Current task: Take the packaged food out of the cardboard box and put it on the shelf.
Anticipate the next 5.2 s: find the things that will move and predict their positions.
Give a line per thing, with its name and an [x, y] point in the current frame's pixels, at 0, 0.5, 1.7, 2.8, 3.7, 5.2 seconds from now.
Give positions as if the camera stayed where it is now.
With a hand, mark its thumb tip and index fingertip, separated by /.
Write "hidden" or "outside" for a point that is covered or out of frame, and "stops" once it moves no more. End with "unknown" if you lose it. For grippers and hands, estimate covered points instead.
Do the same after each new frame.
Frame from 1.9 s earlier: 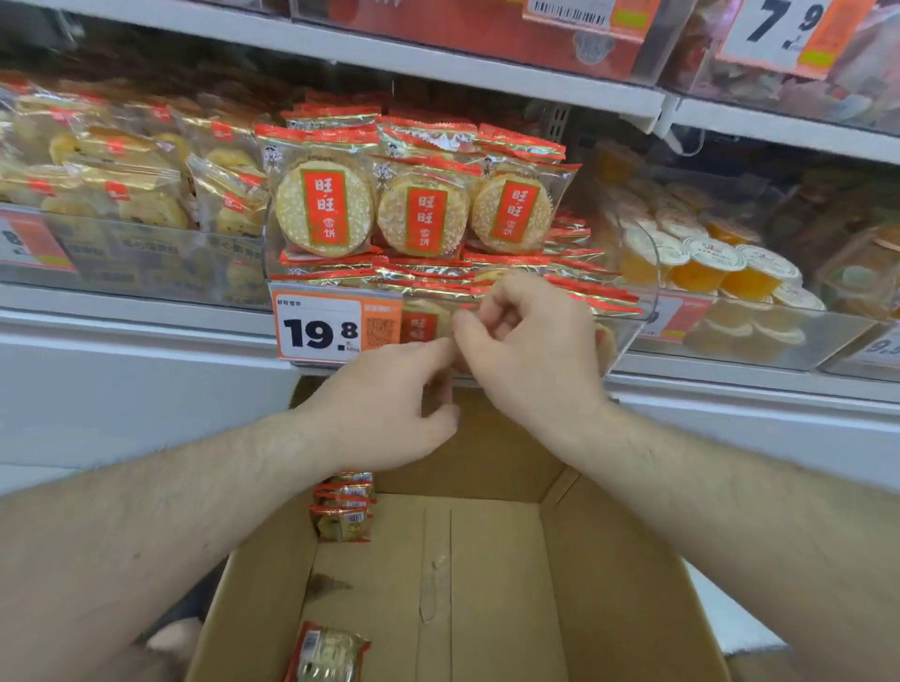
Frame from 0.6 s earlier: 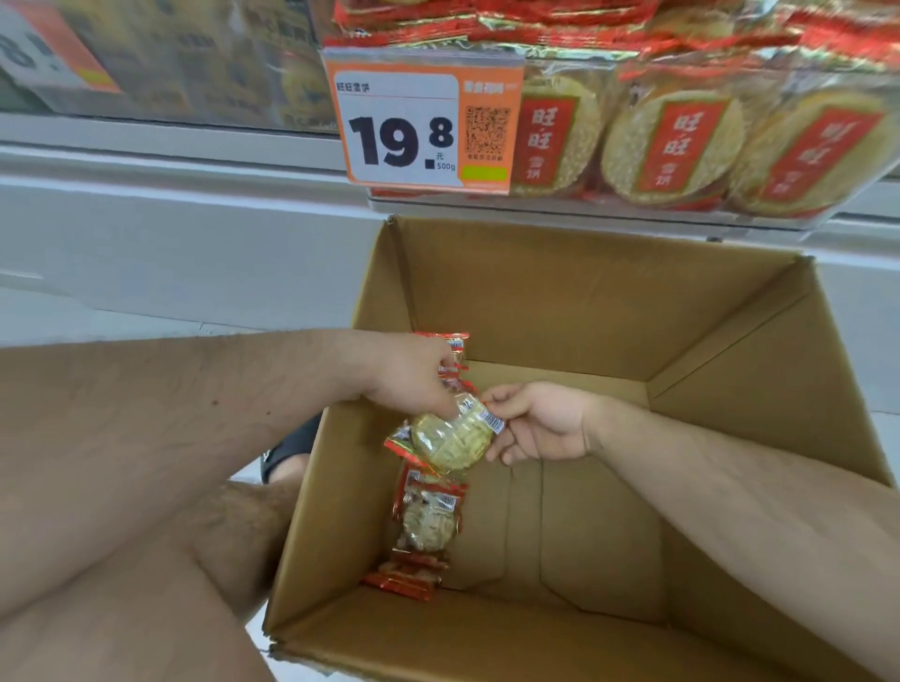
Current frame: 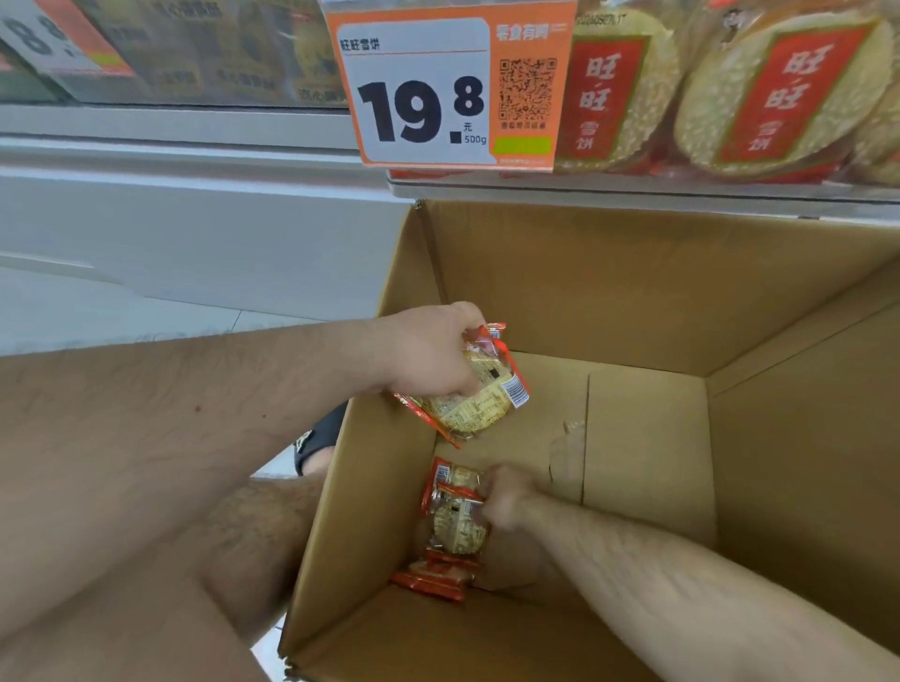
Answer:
red-edged rice cracker packet: [471, 394] [523, 373] hidden hidden outside outside
red-edged rice cracker packet: [457, 522] [644, 447] hidden hidden hidden hidden
left hand: [477, 390]/[487, 341] [498, 363]/[541, 363] [868, 113]/outside outside outside [619, 38]/outside
right hand: [475, 519]/[480, 506] [669, 428]/[670, 429] outside unknown

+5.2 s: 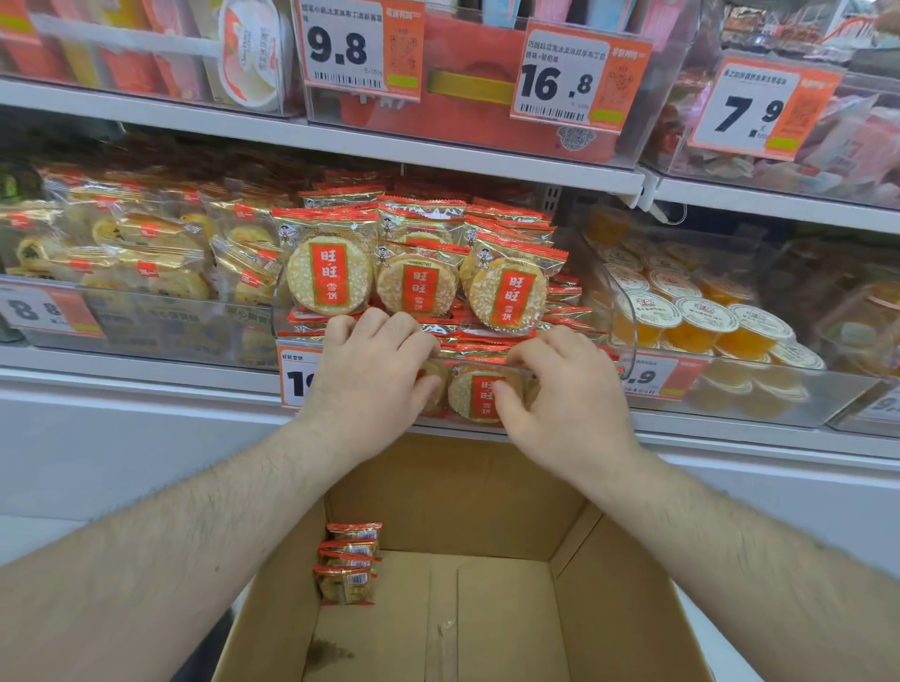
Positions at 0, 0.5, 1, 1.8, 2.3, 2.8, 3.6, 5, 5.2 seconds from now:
red-edged rice cracker packet: outside outside outside outside [361, 615] [348, 575] [349, 555] [551, 449] [596, 444]
red-edged rice cracker packet: hidden hidden hidden outside outside outside [427, 675] [541, 505] [560, 510]
left hand: [426, 374]/[417, 349] [402, 380]/[402, 372] [454, 456]/[446, 442] [348, 615]/[361, 603] [340, 652]/[369, 586] [343, 590]/[357, 560] [361, 538]/[365, 534] [534, 446]/[542, 397] [586, 451]/[597, 396]
right hand: [501, 384]/[516, 367] [488, 389]/[495, 389] [469, 427]/[472, 419] outside [370, 606]/[371, 620] outside [445, 620]/[435, 645] [548, 428]/[590, 360] [572, 445]/[578, 362]

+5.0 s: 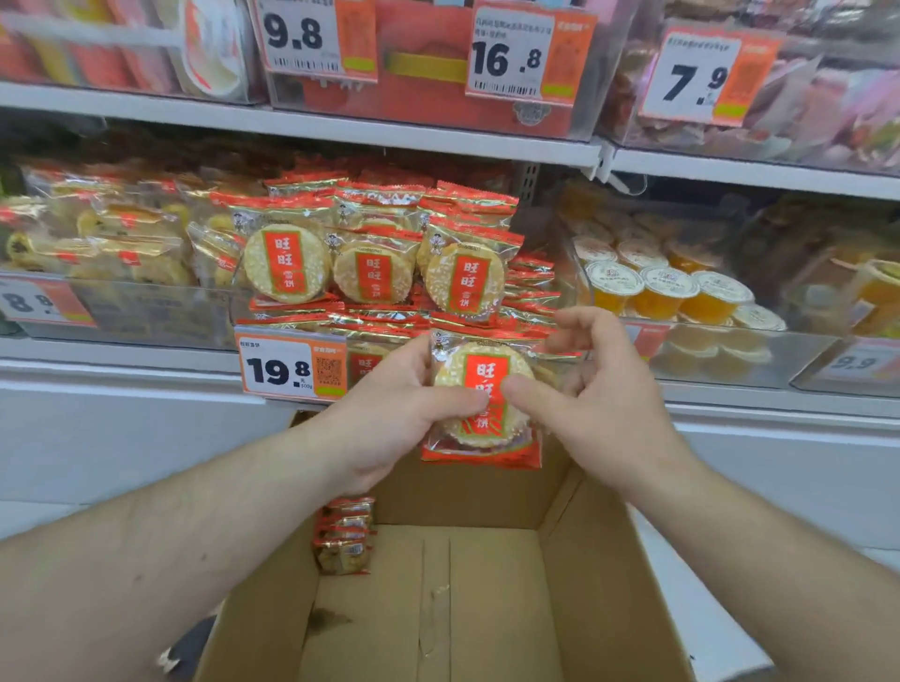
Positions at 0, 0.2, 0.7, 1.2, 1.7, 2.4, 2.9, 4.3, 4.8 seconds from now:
red-edged rice cracker packet: [482, 397] [524, 394] [636, 223] [556, 202] [534, 210] [531, 223] [523, 228] [532, 226] [532, 226]
red-edged rice cracker packet: [489, 453] [505, 456] [632, 196] hidden hidden hidden hidden hidden hidden
red-edged rice cracker packet: [342, 555] [342, 555] [342, 555] [342, 555] [342, 555] [342, 555] [342, 555] [342, 555] [358, 527]
left hand: [486, 402]/[494, 358] [531, 404]/[543, 355] [540, 193]/[522, 195] [506, 269]/[494, 186] [507, 270]/[488, 191] [498, 288]/[485, 198] [497, 289]/[485, 203] [397, 471]/[412, 443] [341, 514]/[357, 499]
right hand: [494, 384]/[538, 322] [519, 400]/[528, 325] [618, 249]/[641, 218] [559, 234]/[572, 182] [563, 231]/[563, 192] [554, 235]/[558, 208] [546, 224]/[526, 198] [416, 452]/[419, 446] [343, 565]/[353, 548]

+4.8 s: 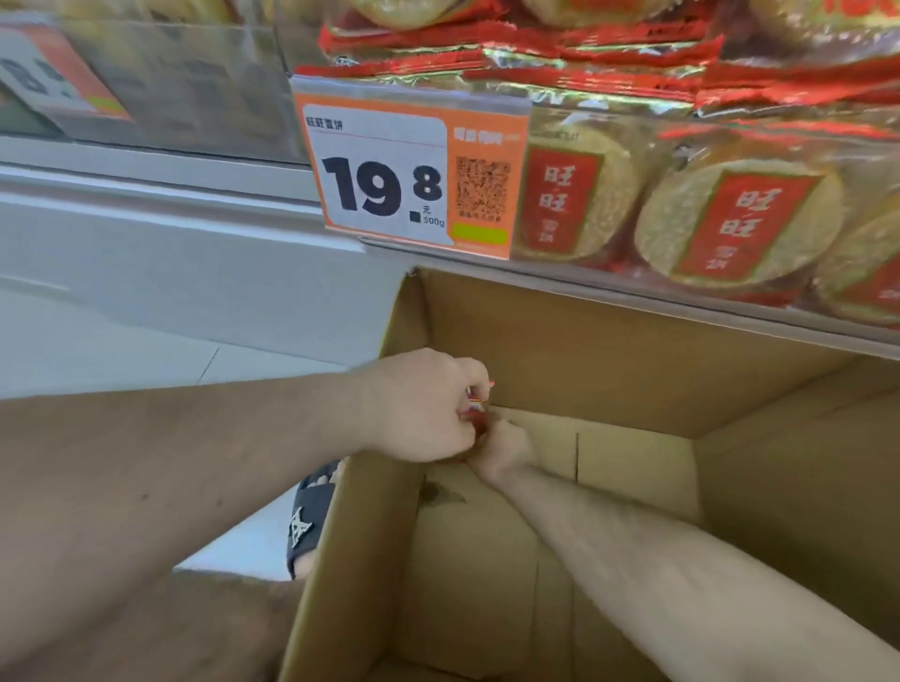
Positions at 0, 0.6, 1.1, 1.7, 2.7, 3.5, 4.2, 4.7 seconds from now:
red-edged rice cracker packet: [475, 413] [495, 417] [448, 418] [447, 418] [772, 404] hidden outside outside
red-edged rice cracker packet: [462, 442] [462, 442] [481, 430] [516, 427] [690, 502] outside outside hidden
left hand: [469, 420]/[489, 399] [485, 384]/[453, 381] [448, 416]/[493, 371] [459, 370]/[480, 367] [765, 441]/[862, 155] unknown
right hand: [457, 451]/[467, 431] [519, 453]/[514, 451] [478, 444]/[488, 425] [537, 447]/[536, 439] outside unknown

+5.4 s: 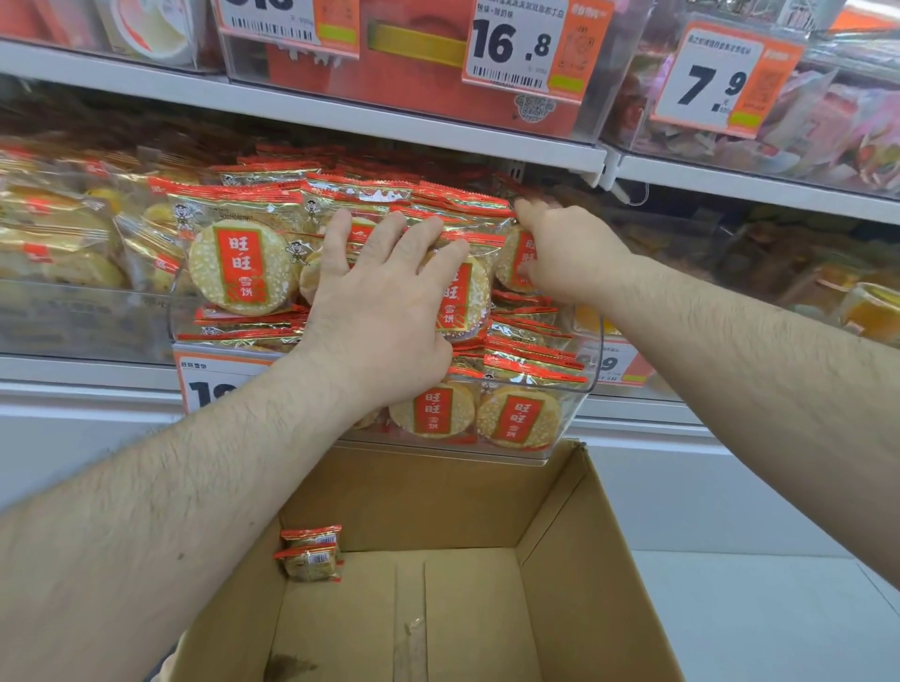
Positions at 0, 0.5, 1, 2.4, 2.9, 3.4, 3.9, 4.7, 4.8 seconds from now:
red-edged rice cracker packet: [309, 562] [309, 562] [309, 562] [300, 542] [295, 567] [367, 530] [437, 491] [464, 499] [459, 497]
red-edged rice cracker packet: [311, 537] [311, 537] hidden hidden [370, 561] [498, 522] [478, 437] [502, 477] [500, 470]
left hand: [445, 325]/[464, 225] [466, 386]/[486, 317] [324, 537]/[350, 519] [274, 544]/[295, 523] [262, 556]/[305, 555] [345, 519]/[378, 506] [418, 517]/[430, 402] [483, 526]/[495, 421] [485, 514]/[493, 400]
right hand: [525, 260]/[521, 197] [529, 285]/[521, 277] [374, 544]/[363, 548] unknown

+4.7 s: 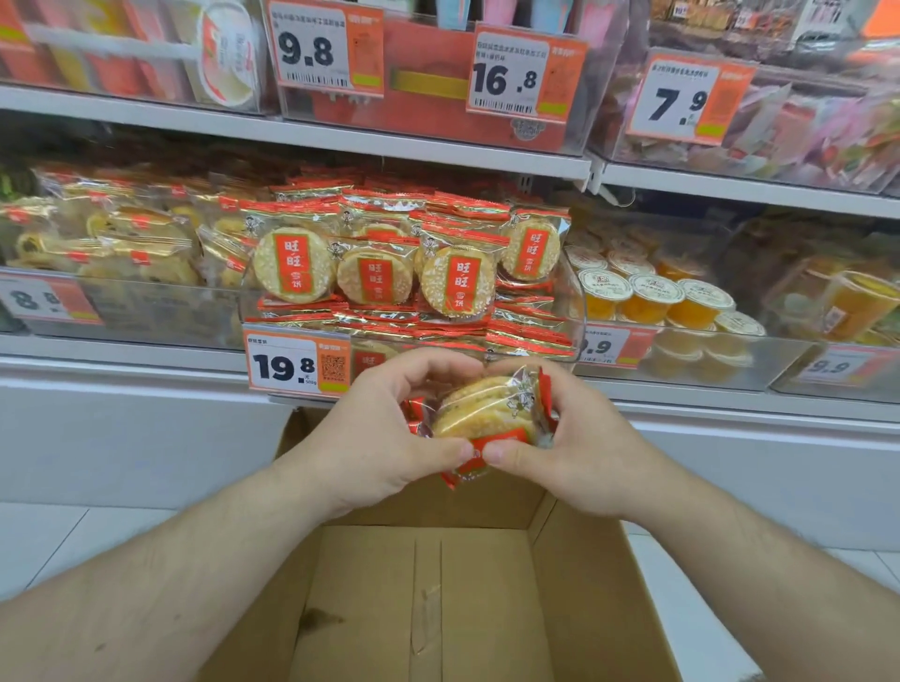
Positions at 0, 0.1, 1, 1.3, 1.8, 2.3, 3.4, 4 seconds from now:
red-edged rice cracker packet: [489, 411] [488, 406] [524, 260] [524, 264] [518, 274] [516, 234] stops
clear plastic cracker bin: [411, 342] [411, 342] [411, 342] [411, 342] [411, 342] [412, 360] [431, 323] [423, 322]
left hand: [476, 448]/[484, 371] [477, 439]/[483, 356] [424, 361]/[436, 343] [423, 358]/[435, 343] [424, 357]/[436, 343] [378, 337]/[370, 330] [387, 302]/[384, 288] [378, 300]/[372, 281]
right hand: [477, 451]/[483, 374] [486, 438]/[488, 386] [547, 247]/[547, 240] [519, 264]/[536, 217] [525, 273]/[523, 214] [479, 339]/[493, 333] [477, 306]/[488, 303] [475, 301]/[479, 278]

